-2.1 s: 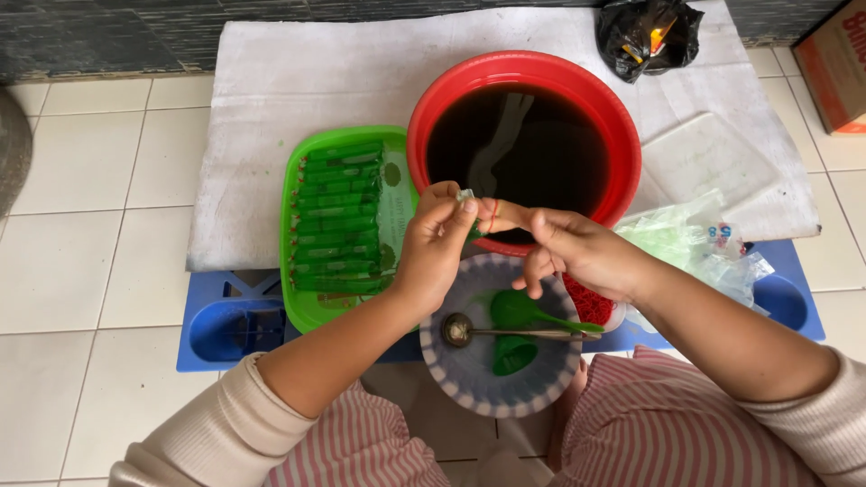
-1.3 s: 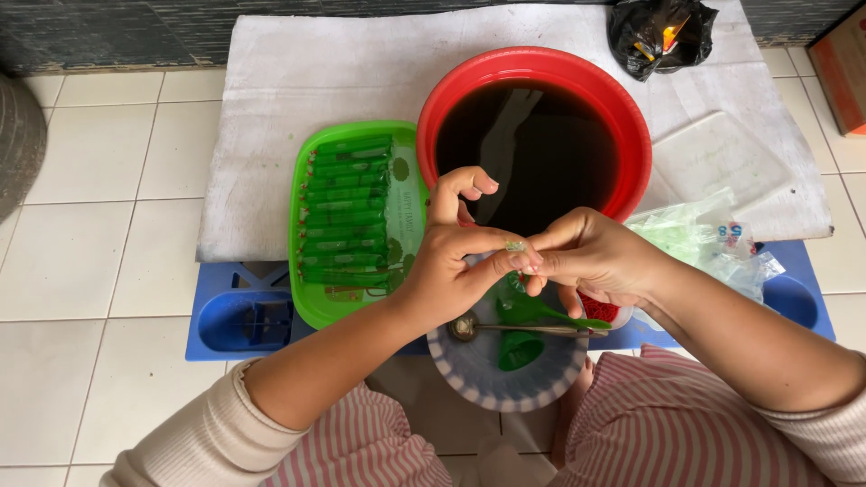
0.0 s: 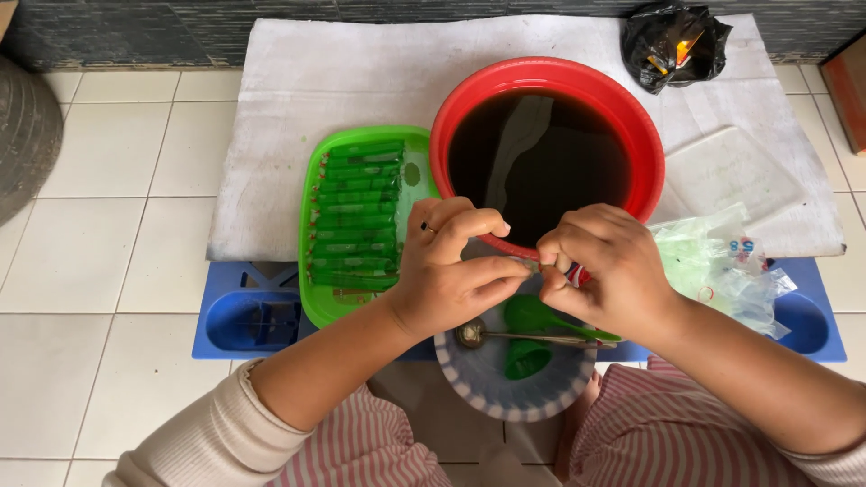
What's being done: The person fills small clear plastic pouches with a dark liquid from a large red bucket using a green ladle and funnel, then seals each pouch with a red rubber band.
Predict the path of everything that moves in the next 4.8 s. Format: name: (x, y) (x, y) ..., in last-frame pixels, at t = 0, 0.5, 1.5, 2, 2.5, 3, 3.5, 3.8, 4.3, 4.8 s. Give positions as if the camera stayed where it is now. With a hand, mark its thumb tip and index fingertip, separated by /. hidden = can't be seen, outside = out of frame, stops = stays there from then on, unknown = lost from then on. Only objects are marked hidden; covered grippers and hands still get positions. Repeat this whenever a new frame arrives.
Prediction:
filled green plastic pouch: (529, 276) (529, 286) (512, 265) (471, 263) (368, 266) (361, 280) (363, 290) (368, 289) (365, 279) (352, 278)
red rubber band: (532, 266) (528, 275) (514, 259) (488, 252) hidden hidden hidden hidden hidden hidden
left hand: (519, 255)/(512, 275) (520, 265)/(516, 273) (511, 266)/(508, 254) (488, 274)/(484, 236) (352, 258)/(338, 256) (365, 298)/(364, 289) (345, 308)/(349, 277) (355, 302)/(364, 289) (341, 288)/(352, 281) (475, 297)/(451, 269)
right hand: (540, 259)/(551, 264) (541, 269)/(541, 273) (523, 247)/(517, 251) (494, 247)/(487, 243) (450, 283)/(441, 274) (437, 319)/(432, 321) (445, 334)/(443, 337) (460, 343)/(458, 346) (495, 360)/(491, 362) (629, 264)/(629, 261)

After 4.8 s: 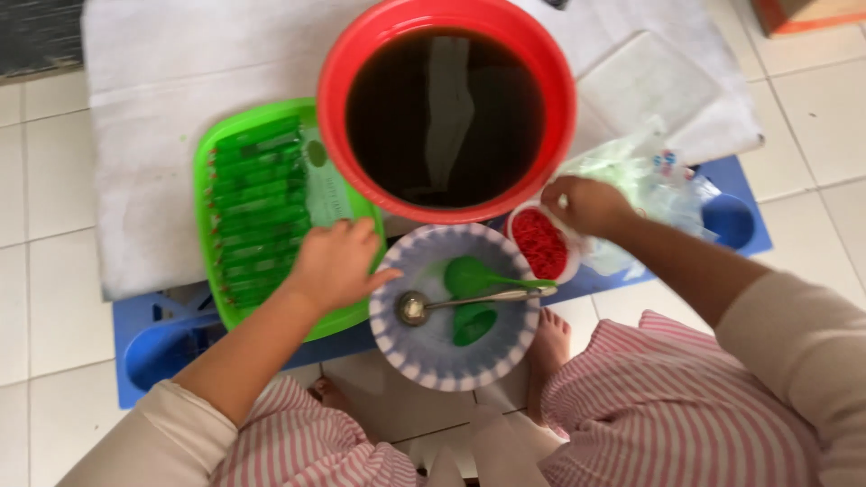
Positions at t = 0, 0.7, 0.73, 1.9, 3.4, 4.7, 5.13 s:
clear plastic pouch: hidden (603, 163) (606, 156) (372, 242) (415, 283) (377, 258) (362, 234)
green funnel: (472, 325) (472, 325) (472, 325) (465, 328) (442, 245) (398, 226) (360, 187)
green plastic ladle: (474, 277) (474, 277) (474, 277) (474, 277) (474, 277) (458, 277) (459, 268)
left hand: (395, 275)/(365, 251) (488, 291)/(484, 307) (486, 282)/(490, 304) (394, 251)/(398, 237) (436, 293)/(434, 284) (407, 250)/(402, 241) (378, 216)/(370, 206)
right hand: (547, 202)/(547, 199) (603, 145)/(605, 144) (604, 143)/(606, 142) (469, 312)/(473, 314) (453, 232)/(455, 255) (479, 282)/(477, 268) (516, 235)/(510, 237)

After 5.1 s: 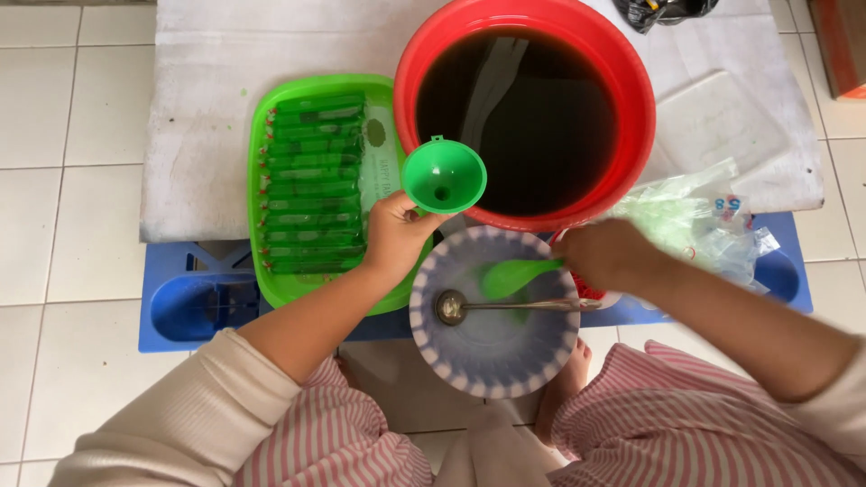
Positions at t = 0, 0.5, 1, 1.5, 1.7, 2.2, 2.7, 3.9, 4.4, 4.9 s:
clear plastic pouch: (436, 225) (452, 223) hidden hidden hidden hidden hidden (472, 216) (479, 223) (466, 234)
green funnel: (444, 177) (447, 178) (474, 198) (456, 192) (456, 187) (461, 184) (452, 181) (466, 174) (463, 163) (452, 176)
green plastic ladle: (511, 276) (538, 149) (478, 97) (570, 71) (588, 103) (552, 176) (523, 143) (547, 96) (540, 152) (533, 105)
left hand: (455, 210)/(450, 199) (456, 208)/(449, 212) (470, 213)/(473, 221) (454, 212)/(455, 215) (457, 213)/(458, 203) (455, 203)/(465, 202) (456, 202)/(458, 197) (472, 206)/(473, 196) (477, 198)/(482, 192) (454, 207)/(447, 217)
right hand: (582, 255)/(573, 256) (609, 141)/(564, 136) (511, 113)/(504, 110) (596, 78)/(602, 76) (598, 105)/(635, 116) (561, 166)/(587, 170) (561, 127)/(558, 141) (598, 91)/(594, 100) (592, 149)/(580, 154) (586, 91)/(584, 114)

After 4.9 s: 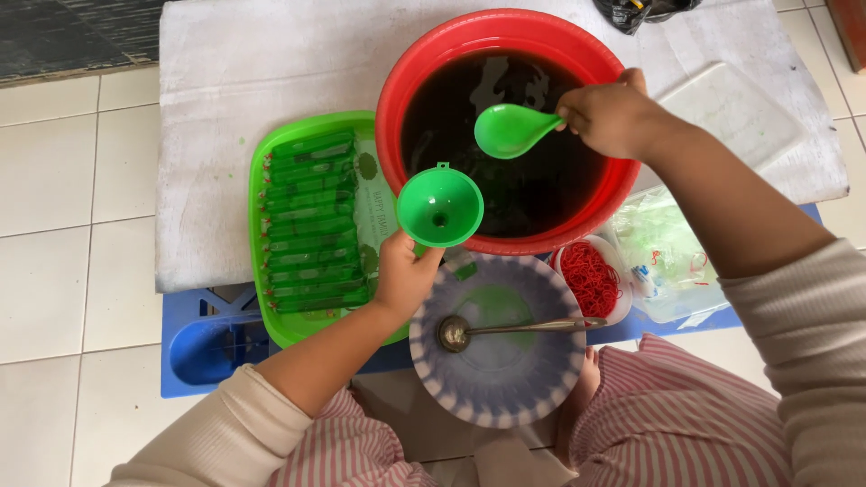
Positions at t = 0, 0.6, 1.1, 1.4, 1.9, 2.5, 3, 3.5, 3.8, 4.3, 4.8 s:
green plastic ladle: (511, 130) (440, 167) (520, 145) (519, 177) (518, 184) (503, 134) (455, 175) (496, 138) (507, 181) (495, 215) (500, 118)
left hand: (446, 238)/(439, 249) (451, 229)/(444, 245) (445, 229)/(445, 226) (444, 233)/(446, 223) (443, 230)/(445, 217) (451, 236)/(451, 237) (454, 234)/(452, 240) (450, 233)/(452, 226) (453, 226)/(457, 222) (452, 228)/(456, 220) (455, 234)/(455, 236)
right hand: (568, 107)/(570, 130) (495, 128)/(484, 125) (574, 127)/(569, 139) (568, 157)/(566, 163) (560, 159)/(564, 169) (556, 109)/(566, 131) (506, 132)/(499, 134) (543, 119)/(546, 119) (542, 159)/(556, 158) (523, 185)/(534, 193) (554, 82)/(571, 98)

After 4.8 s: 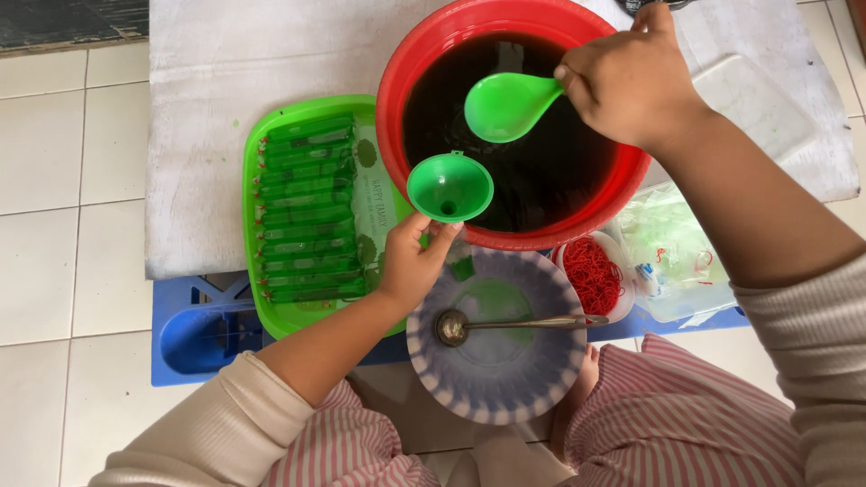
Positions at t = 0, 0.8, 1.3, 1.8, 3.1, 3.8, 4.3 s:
green plastic ladle: (507, 106) (522, 141) (500, 199) (497, 111) (502, 200) (507, 108) (483, 126)
left hand: (457, 225)/(457, 228) (454, 225)/(452, 232) (459, 223)/(454, 228) (456, 224)/(457, 228) (460, 222)/(457, 215) (460, 226)/(447, 243) (463, 226)/(452, 243)
right hand: (566, 69)/(582, 86) (565, 115)/(580, 124) (526, 169)/(543, 179) (552, 82)/(571, 104) (526, 175)/(534, 174) (559, 82)/(565, 97) (533, 87)/(531, 87)

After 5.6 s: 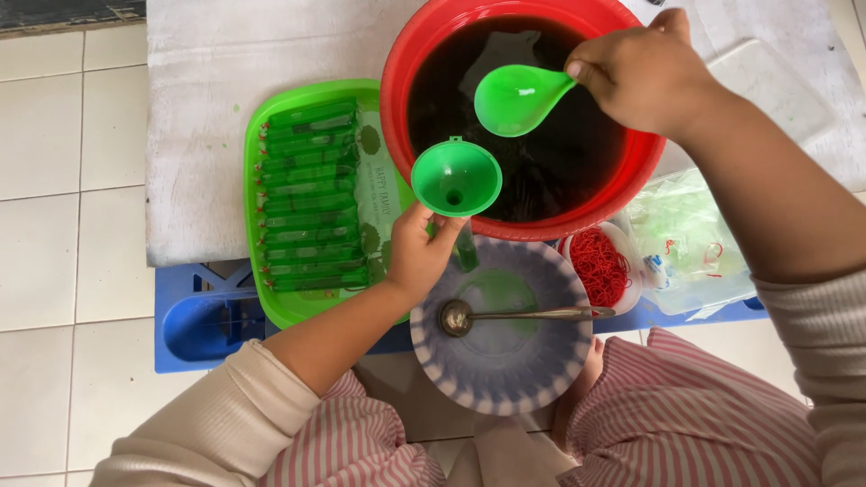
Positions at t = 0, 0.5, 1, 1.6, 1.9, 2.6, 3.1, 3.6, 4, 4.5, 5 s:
green plastic ladle: (518, 99) (471, 147) (517, 137) (512, 191) (522, 94) (506, 74) (512, 189) (518, 140) (491, 122) (512, 100) (513, 193)
right hand: (578, 65)/(576, 80) (518, 98)/(514, 92) (561, 115)/(569, 120) (539, 160)/(548, 171) (579, 66)/(591, 87) (568, 57)/(563, 61) (532, 161)/(546, 161) (565, 112)/(566, 125) (553, 89)/(558, 96) (573, 72)/(575, 67) (538, 166)/(555, 168)

